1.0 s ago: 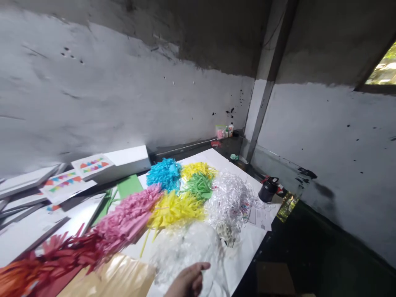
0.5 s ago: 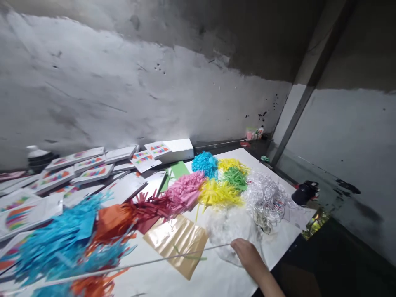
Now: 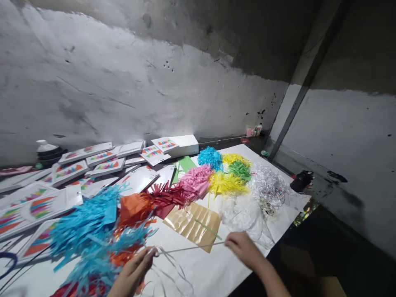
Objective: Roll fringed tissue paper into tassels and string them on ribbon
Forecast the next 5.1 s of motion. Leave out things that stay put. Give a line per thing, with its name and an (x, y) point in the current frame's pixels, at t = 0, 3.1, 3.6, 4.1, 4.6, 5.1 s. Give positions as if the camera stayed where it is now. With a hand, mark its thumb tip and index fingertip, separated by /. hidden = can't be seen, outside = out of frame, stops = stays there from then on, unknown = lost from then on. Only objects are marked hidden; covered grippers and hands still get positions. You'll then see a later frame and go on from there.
white ribbon: (170, 257) (175, 265) (175, 265) (177, 265) (181, 266) (193, 262)
thin threading needle: hidden hidden hidden (163, 291) (182, 279) (192, 272)
left hand: (159, 253)/(158, 255) outside/(101, 295) outside (156, 287)/(160, 292) (180, 279)/(180, 293) (184, 279)/(190, 287)

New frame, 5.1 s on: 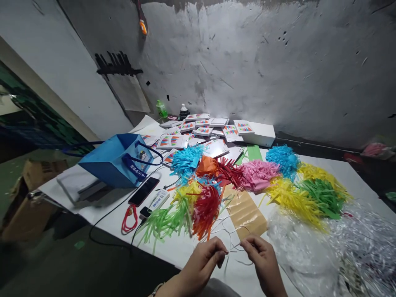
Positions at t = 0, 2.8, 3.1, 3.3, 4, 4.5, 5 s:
white ribbon: (234, 243) hidden (226, 242) (217, 241) hidden hidden hidden
thin threading needle: (231, 252) hidden (234, 227) (233, 229) (227, 221) (227, 227) (231, 241)
green tissue tassel: hidden (159, 210) (159, 210) (168, 208) (209, 231) (218, 242) (224, 240)
yellow tissue tassel: (189, 193) (190, 191) (213, 213) stops
left hand: (224, 251)/(225, 259) (201, 189)/(200, 187) (214, 233)/(221, 226) (198, 211)/(203, 205) (219, 223)/(223, 226) (223, 223)/(223, 232) (228, 237)/(228, 247)

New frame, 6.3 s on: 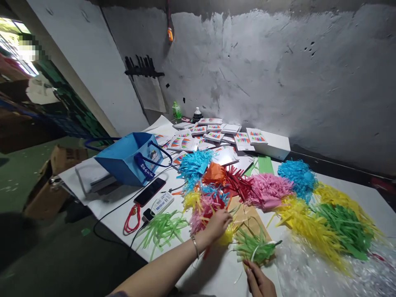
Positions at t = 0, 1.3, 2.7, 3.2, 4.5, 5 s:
white ribbon: (239, 272) (236, 243) (237, 242) (236, 241) (233, 257) (233, 258)
thin threading needle: (243, 261) (244, 263) (244, 266) hidden (243, 250) (245, 252)
yellow tissue tassel: (226, 233) (232, 289) (233, 296) (239, 295) outside outside
pink tissue tassel: (201, 213) (201, 213) (201, 213) (201, 213) (201, 213) (205, 206)
left hand: (233, 221)/(234, 221) (239, 267)/(236, 273) (240, 262)/(236, 265) (245, 273)/(241, 280) (227, 214)/(230, 215) (216, 201)/(215, 199)
right hand: (246, 267)/(241, 261) (249, 278)/(243, 263) (248, 280)/(243, 289) (246, 277)/(243, 291) (246, 259)/(240, 257) unknown

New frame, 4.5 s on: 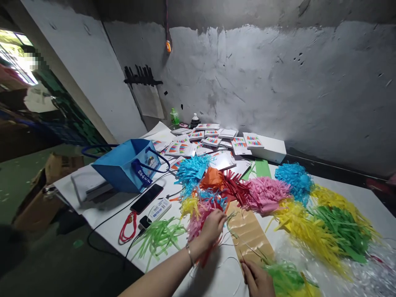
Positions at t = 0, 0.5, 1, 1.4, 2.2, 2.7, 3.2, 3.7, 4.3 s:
white ribbon: (231, 264) (231, 265) (230, 265) (237, 249) (233, 252) (233, 251) (236, 245) (226, 263) (232, 264)
thin threading needle: (241, 256) (243, 258) (245, 261) (240, 268) hidden hidden hidden hidden (246, 262)
pink tissue tassel: (199, 221) (204, 211) (215, 253) outside outside outside outside (260, 291) (294, 282)
left hand: (225, 219)/(228, 220) (214, 206)/(213, 204) (219, 235)/(221, 229) (230, 259)/(230, 260) (239, 283)/(233, 280) (239, 278)/(234, 278) (240, 274)/(236, 280) (221, 234)/(218, 240) (233, 209)/(231, 205)

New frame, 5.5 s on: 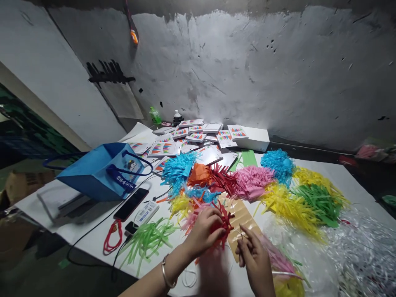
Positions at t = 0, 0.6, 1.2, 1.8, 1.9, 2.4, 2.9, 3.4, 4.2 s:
white ribbon: (228, 266) (225, 272) (226, 274) (225, 276) (225, 276) (225, 281) (224, 286) (222, 295) (281, 271)
thin threading needle: (241, 233) (230, 228) (229, 252) (228, 252) (228, 253) (228, 258) hidden hidden hidden
red tissue tassel: (217, 229) (209, 251) (210, 274) (210, 276) (211, 276) (211, 277) (211, 277) (212, 283) (282, 268)
left hand: (223, 228)/(223, 228) (208, 239)/(211, 223) (219, 251)/(217, 249) (218, 253)/(215, 252) (218, 253)/(216, 252) (221, 257)/(218, 258) (221, 261)/(222, 265) (224, 272)/(229, 260) (235, 238)/(235, 246)
right hand: (241, 239)/(238, 227) (228, 234)/(226, 239) (229, 256)/(229, 272) (228, 258)/(231, 277) (229, 258)/(231, 277) (227, 261)/(233, 279) (223, 259)/(224, 263) (221, 263)/(224, 271) (237, 246)/(232, 249)

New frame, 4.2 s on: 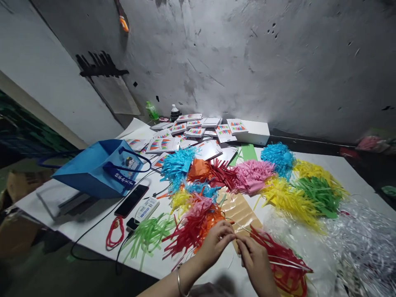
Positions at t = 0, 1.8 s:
left hand: (235, 232)/(235, 240) (202, 199)/(200, 197)

